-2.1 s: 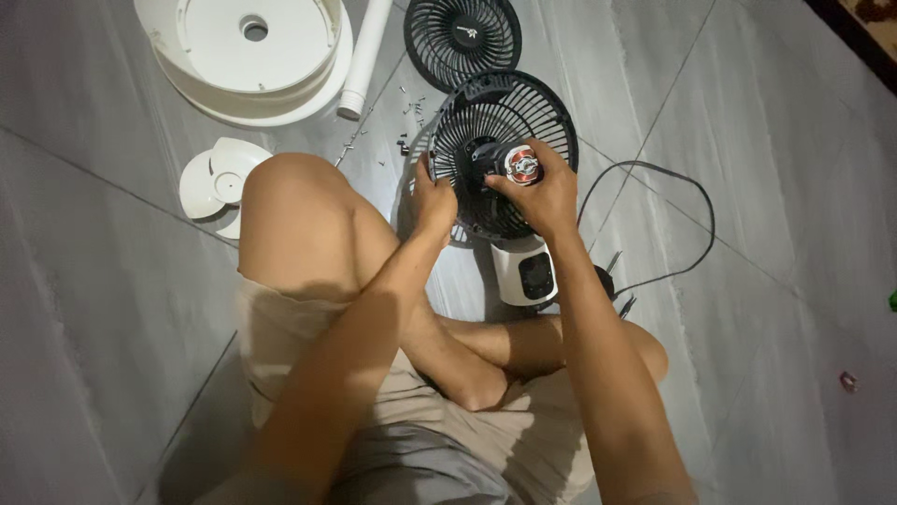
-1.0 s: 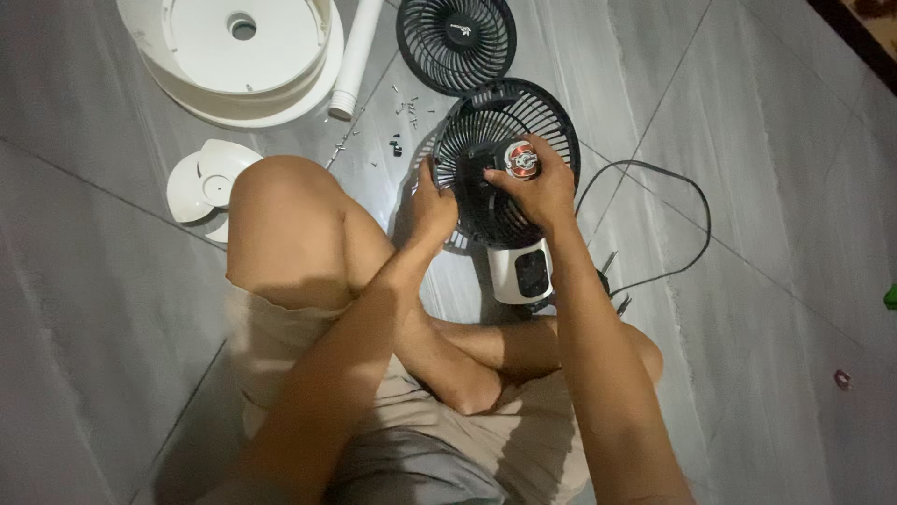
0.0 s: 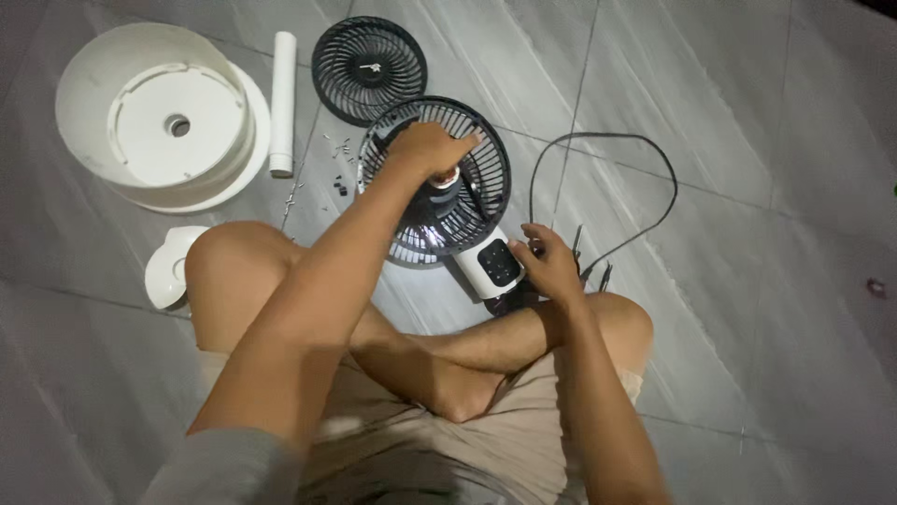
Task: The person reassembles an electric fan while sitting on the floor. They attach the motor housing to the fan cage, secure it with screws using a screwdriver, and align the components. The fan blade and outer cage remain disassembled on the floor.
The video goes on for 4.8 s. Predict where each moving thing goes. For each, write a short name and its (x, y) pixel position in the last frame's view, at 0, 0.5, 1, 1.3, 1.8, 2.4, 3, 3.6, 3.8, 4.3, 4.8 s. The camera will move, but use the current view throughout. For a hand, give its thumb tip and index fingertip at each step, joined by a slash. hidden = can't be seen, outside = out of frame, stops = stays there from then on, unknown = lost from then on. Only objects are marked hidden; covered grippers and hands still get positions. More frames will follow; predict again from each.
black-handled screwdriver: (576, 244) (574, 253) (582, 249) (582, 190) (437, 231) (420, 287) (615, 296) (651, 365) (655, 378) (634, 365) (615, 352)
left hand: (477, 137)/(440, 152) (460, 162)/(440, 178) (325, 82)/(323, 90) (248, 134)/(247, 129) (292, 135)/(300, 133) (311, 139)/(311, 141) (135, 273)/(124, 268) (175, 488)/(166, 484) (224, 483)/(210, 484) (270, 262)/(248, 272) (327, 170)/(303, 174)
right hand: (513, 242)/(525, 227) (588, 248)/(593, 245) (581, 247)/(590, 247) (585, 182)/(584, 173) (433, 227)/(422, 215) (415, 280)/(408, 267) (629, 298)/(622, 284) (659, 376)/(663, 367) (656, 391)/(661, 381) (634, 371)/(641, 365) (612, 354)/(621, 348)

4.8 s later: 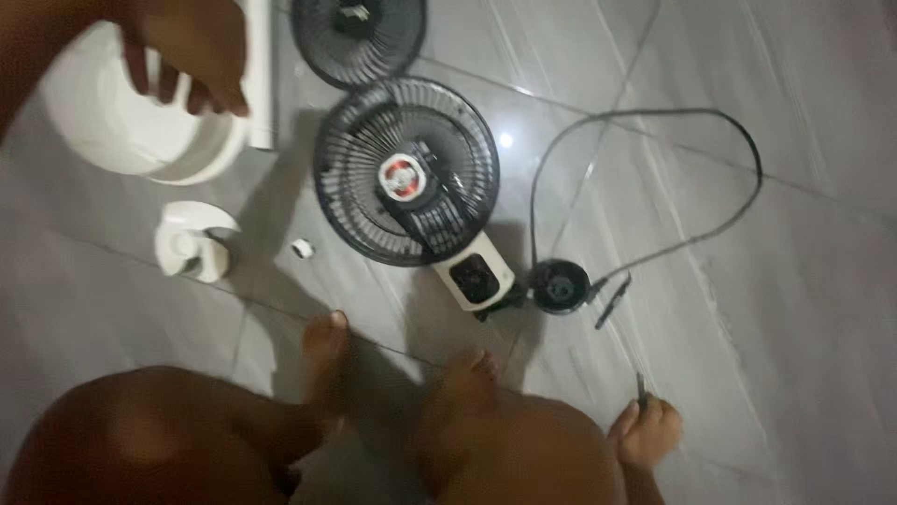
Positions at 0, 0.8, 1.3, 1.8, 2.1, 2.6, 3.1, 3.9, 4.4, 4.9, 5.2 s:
black-handled screwdriver: (642, 403) (539, 310) (383, 295) (426, 263) (433, 260) (442, 267) (452, 276) (464, 279) (461, 283) stops
few small screws: hidden (290, 171) (290, 171) (290, 171) (290, 171) (290, 171) (297, 165) (298, 163) (288, 155) (310, 164) (322, 169)
left hand: (298, 176)/(270, 178) (291, 288)/(291, 290) (231, 246)/(236, 245) (288, 198)/(281, 179) (328, 179)/(317, 164) (326, 170)/(326, 173) (321, 169)/(329, 162) (310, 166)/(317, 166) (320, 166)/(322, 159) (334, 162)/(333, 163) (331, 170)/(340, 174)
right hand: (636, 409)/(650, 402) (551, 291)/(529, 285) (381, 273)/(372, 261) (426, 257)/(417, 250) (434, 258)/(424, 248) (445, 263)/(432, 254) (454, 270)/(443, 262) (465, 275)/(454, 266) (465, 276)/(452, 267) (465, 275)/(454, 267) (460, 275)/(446, 268)

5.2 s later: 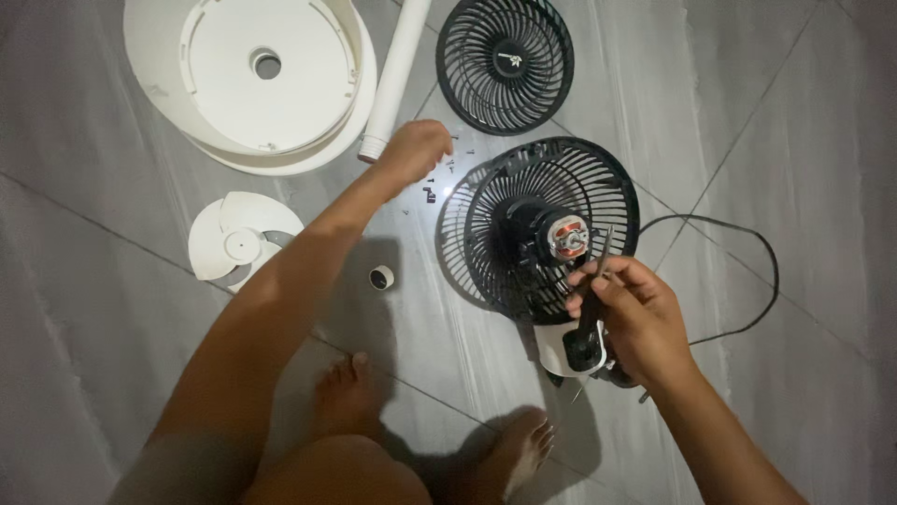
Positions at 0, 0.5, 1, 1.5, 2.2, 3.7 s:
black-handled screwdriver: (596, 283) (592, 277) (598, 279) (599, 280) (603, 280) (563, 333)
few small screws: (450, 149) (451, 156) (425, 255) (444, 274) (445, 269) (429, 275)
left hand: (442, 147)/(446, 152) (445, 161)/(441, 163) (429, 260)/(433, 262) (436, 282)/(441, 278) (435, 280)/(447, 269) (414, 292)/(410, 284)
right hand: (600, 280)/(587, 272) (595, 275)/(585, 268) (601, 276)/(593, 270) (602, 282)/(591, 273) (605, 282)/(596, 277) (551, 318)/(536, 304)

